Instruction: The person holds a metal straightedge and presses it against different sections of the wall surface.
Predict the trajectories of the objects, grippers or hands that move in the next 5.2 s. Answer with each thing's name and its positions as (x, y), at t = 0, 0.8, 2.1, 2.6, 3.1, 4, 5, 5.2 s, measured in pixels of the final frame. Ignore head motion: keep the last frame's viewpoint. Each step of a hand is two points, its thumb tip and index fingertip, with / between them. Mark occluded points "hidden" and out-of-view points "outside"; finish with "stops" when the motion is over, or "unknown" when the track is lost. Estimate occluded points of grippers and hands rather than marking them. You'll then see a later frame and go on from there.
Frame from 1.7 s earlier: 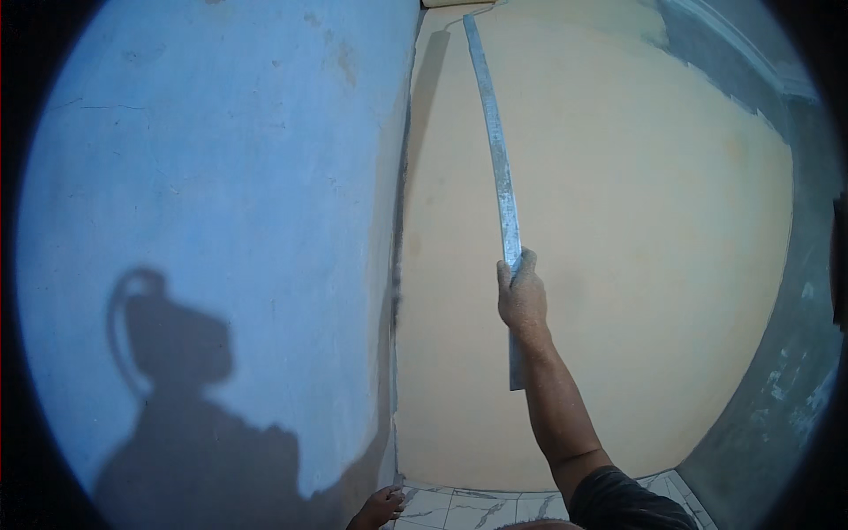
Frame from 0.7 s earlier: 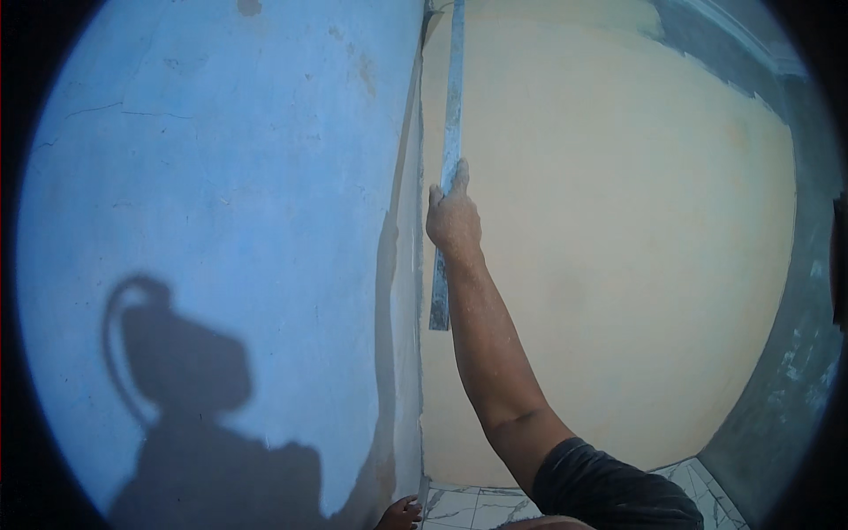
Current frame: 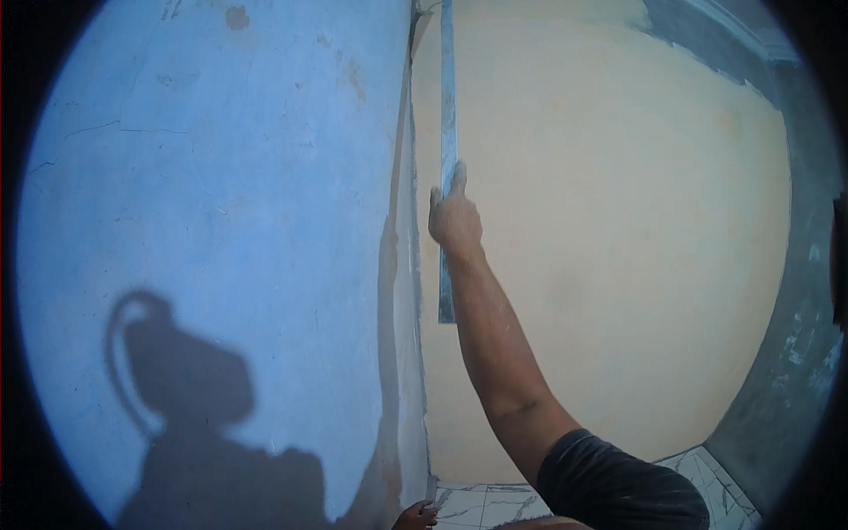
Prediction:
paint roller on long metal bar: (448, 119) (455, 146) (456, 218) (456, 169) (455, 209) (470, 183) (471, 185) (468, 137)
left hand: (437, 512)/(432, 499) (435, 506)/(430, 496) (426, 415)/(423, 395) (465, 312)/(450, 286) (468, 367)/(440, 343) (479, 325)/(454, 297) (478, 327)/(453, 298) (472, 261)/(448, 236)
right hand: (437, 191)/(469, 165) (446, 213)/(474, 191) (448, 291)/(474, 264) (444, 226)/(471, 205) (450, 298)/(479, 274) (527, 383)/(529, 376) (516, 426)/(516, 422) (515, 427)/(516, 423)

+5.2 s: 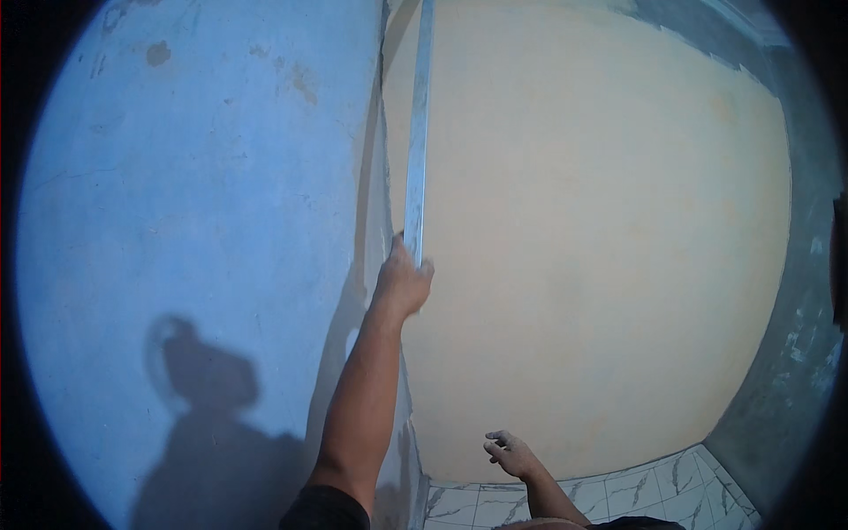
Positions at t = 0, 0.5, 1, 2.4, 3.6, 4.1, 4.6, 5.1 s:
paint roller on long metal bar: (419, 122) (431, 117) (446, 109) (430, 160) (406, 188) (409, 157) (395, 166) (405, 199)
left hand: (425, 262)/(400, 234) (440, 263)/(416, 243) (459, 261)/(422, 239) (446, 302)/(418, 293) (423, 327)/(401, 324) (428, 286)/(402, 283) (413, 291)/(385, 287) (417, 355)/(389, 341)
right hand: (486, 443)/(490, 437) (512, 448)/(513, 440) (566, 466)/(565, 461) (569, 493)/(571, 487) (571, 502)/(575, 495) (587, 499)/(591, 493) (569, 507)/(573, 502) (553, 507)/(559, 503)

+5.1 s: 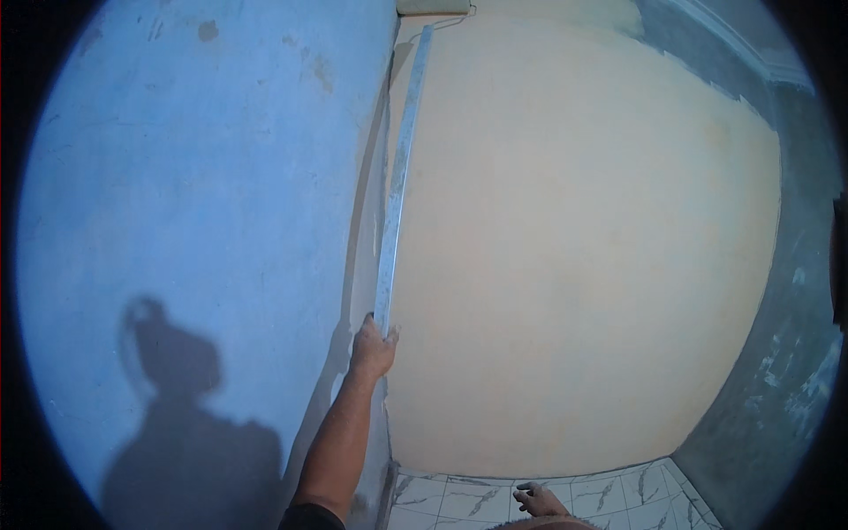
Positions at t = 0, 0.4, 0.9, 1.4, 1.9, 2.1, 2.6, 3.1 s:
paint roller on long metal bar: (399, 185) (396, 106) (411, 195) (404, 155) (429, 224) (438, 224) (528, 224) (605, 237)
left hand: (396, 329)/(371, 316) (396, 227)/(370, 222) (411, 344)/(391, 330) (399, 298)/(377, 284) (436, 375)/(418, 364) (449, 382)/(430, 371) (514, 419)/(496, 397) (469, 470)/(459, 458)
right hand: (515, 493)/(521, 491) (506, 493)/(512, 491) (494, 501)/(501, 497) (485, 504)/(492, 500) (449, 384)/(466, 364) (416, 335)/(449, 315) (509, 347)/(531, 332) (595, 326)/(608, 316)

